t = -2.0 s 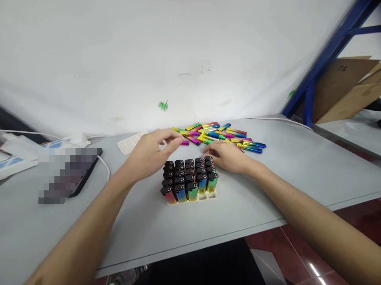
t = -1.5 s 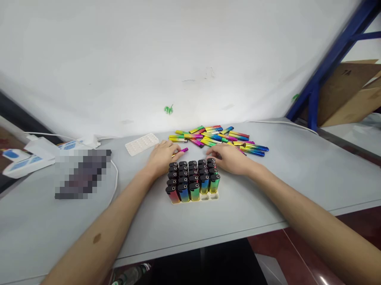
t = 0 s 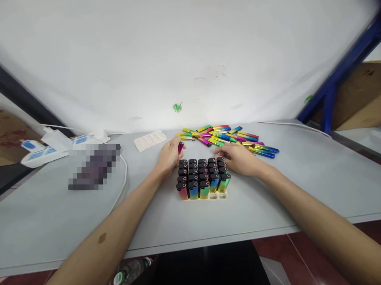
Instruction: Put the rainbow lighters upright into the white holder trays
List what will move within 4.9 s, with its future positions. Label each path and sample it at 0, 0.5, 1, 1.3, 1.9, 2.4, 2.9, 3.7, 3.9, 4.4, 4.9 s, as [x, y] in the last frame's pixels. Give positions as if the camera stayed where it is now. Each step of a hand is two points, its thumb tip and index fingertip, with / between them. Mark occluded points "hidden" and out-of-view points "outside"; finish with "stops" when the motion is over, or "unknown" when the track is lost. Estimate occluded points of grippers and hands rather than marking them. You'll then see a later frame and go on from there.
magenta-yellow rainbow lighter: [180, 147] [180, 147] [180, 128] [219, 162] [223, 190] [218, 188] [215, 185] [215, 190] stops
magenta-yellow rainbow lighter: [204, 141] [204, 141] [204, 141] [204, 141] [204, 141] [210, 148] [211, 146] [204, 151] [202, 149] [194, 141] [177, 145]
left hand: [181, 139]/[184, 148] [181, 140]/[183, 144] [185, 127]/[186, 130] [224, 165]/[228, 160] [227, 195]/[228, 193] [223, 193]/[224, 190] [225, 191]/[217, 190] [199, 146]/[200, 144] [198, 144]/[201, 143] [193, 146]/[195, 147] [184, 147]/[182, 143]
right hand: [218, 158]/[214, 156] [213, 157]/[210, 146] [208, 154]/[209, 145] [210, 154]/[211, 148] [213, 153]/[214, 148] [213, 154]/[216, 151] [213, 150]/[212, 145] [209, 149]/[212, 149] [208, 147]/[210, 150] [211, 141]/[202, 146] [212, 147]/[211, 155]

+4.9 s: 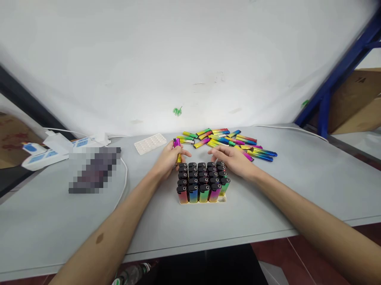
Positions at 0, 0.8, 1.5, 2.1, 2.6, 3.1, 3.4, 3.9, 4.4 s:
magenta-yellow rainbow lighter: [177, 149] [174, 151] [176, 151] [181, 137] [242, 190] [232, 191] [228, 188] [225, 192] [225, 192]
white holder tray filled with lighters: [202, 184] [202, 184] [202, 184] [202, 184] [202, 184] [202, 184] [202, 184] [211, 182] [208, 182]
left hand: [184, 150]/[182, 146] [175, 141]/[180, 150] [177, 144]/[183, 149] [184, 133]/[183, 134] [238, 193]/[240, 191] [229, 193]/[225, 192] [233, 187]/[227, 186] [225, 201]/[222, 162] [219, 194]/[216, 161]
right hand: [211, 151]/[210, 158] [210, 156]/[210, 162] [209, 158]/[209, 163] [218, 150]/[217, 154] [217, 152]/[216, 155] [215, 154]/[214, 158] stops

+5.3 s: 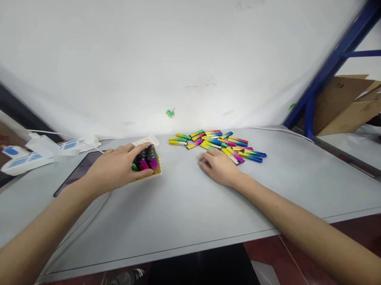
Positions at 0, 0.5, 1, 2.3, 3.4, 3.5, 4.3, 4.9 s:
white holder tray filled with lighters: [142, 162] [132, 163] [127, 160] [131, 149] stops
white slotted holder tray: [146, 142] [145, 144] [161, 163] [196, 158] [194, 157] stops
yellow-silver rainbow lighter: [177, 143] [177, 143] [177, 143] hidden hidden [171, 141] [170, 147] [171, 147]
left hand: [153, 168]/[150, 145] [142, 167]/[139, 145] [141, 163]/[138, 141] [180, 152]/[179, 150] unknown
right hand: [201, 162]/[199, 163] [154, 153]/[153, 147] [175, 169]/[178, 169] [206, 155]/[205, 154] [205, 157]/[203, 157] stops

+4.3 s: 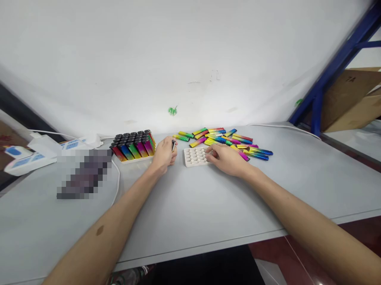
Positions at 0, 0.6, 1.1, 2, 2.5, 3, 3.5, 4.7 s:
yellow-silver rainbow lighter: [173, 146] [174, 146] [177, 146] [182, 145] [183, 146] [184, 147] [184, 146] [181, 146]
magenta-yellow rainbow lighter: [198, 142] [198, 142] [198, 142] [198, 142] [198, 142] [198, 142] [198, 142] [185, 149]
right hand: [209, 156]/[208, 155] [208, 156]/[208, 155] [209, 156]/[207, 155] [207, 158]/[206, 159] [207, 158]/[205, 158] [208, 156]/[207, 158] [206, 159]/[205, 160] [204, 163]/[202, 150]

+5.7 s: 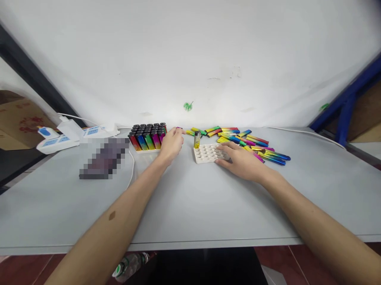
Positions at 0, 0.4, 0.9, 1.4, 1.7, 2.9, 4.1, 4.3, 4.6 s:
magenta-yellow rainbow lighter: [179, 130] [179, 135] [179, 136] [179, 136] [181, 136] [182, 137] [184, 138] [184, 135] [184, 130]
left hand: [182, 129]/[184, 134] [178, 128]/[181, 139] [177, 123]/[186, 138] [178, 123]/[181, 137] [179, 122]/[185, 137] [180, 132]/[186, 134] [183, 129]/[189, 135] unknown
right hand: [218, 160]/[216, 149] [218, 160]/[216, 150] [218, 160]/[216, 150] [218, 153]/[216, 145] [233, 131]/[219, 135] [243, 126]/[225, 136] [258, 118]/[229, 126] [258, 118]/[230, 123] [255, 118]/[226, 125]

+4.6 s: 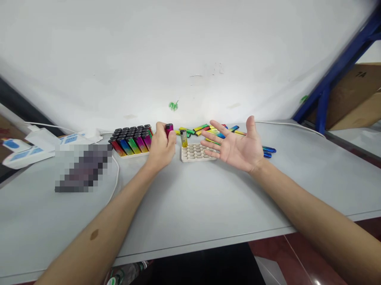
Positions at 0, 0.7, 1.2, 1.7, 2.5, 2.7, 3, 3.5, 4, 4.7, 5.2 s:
magenta-yellow rainbow lighter: [169, 131] [185, 141] stops
green-yellow rainbow lighter: hidden hidden [226, 143] [225, 138] [200, 144] [182, 135] [163, 133] [168, 137] [170, 138] [178, 134] [178, 130]
left hand: [172, 133]/[171, 132] [185, 141]/[187, 132] [183, 141]/[185, 133] [182, 139]/[181, 130] [208, 148]/[197, 145] [197, 134]/[187, 137] [157, 115]/[164, 141] [167, 125]/[170, 137] [169, 127]/[173, 137] [179, 136]/[179, 133] [181, 131]/[181, 119]
right hand: [237, 113]/[210, 123] [230, 126]/[242, 137] [221, 147]/[222, 144] [220, 139]/[223, 137] [211, 140]/[211, 147] [210, 144]/[212, 149] [212, 145]/[212, 150] [210, 148]/[210, 152] [209, 149]/[208, 153] [208, 154]/[207, 150] [207, 154]/[207, 152]

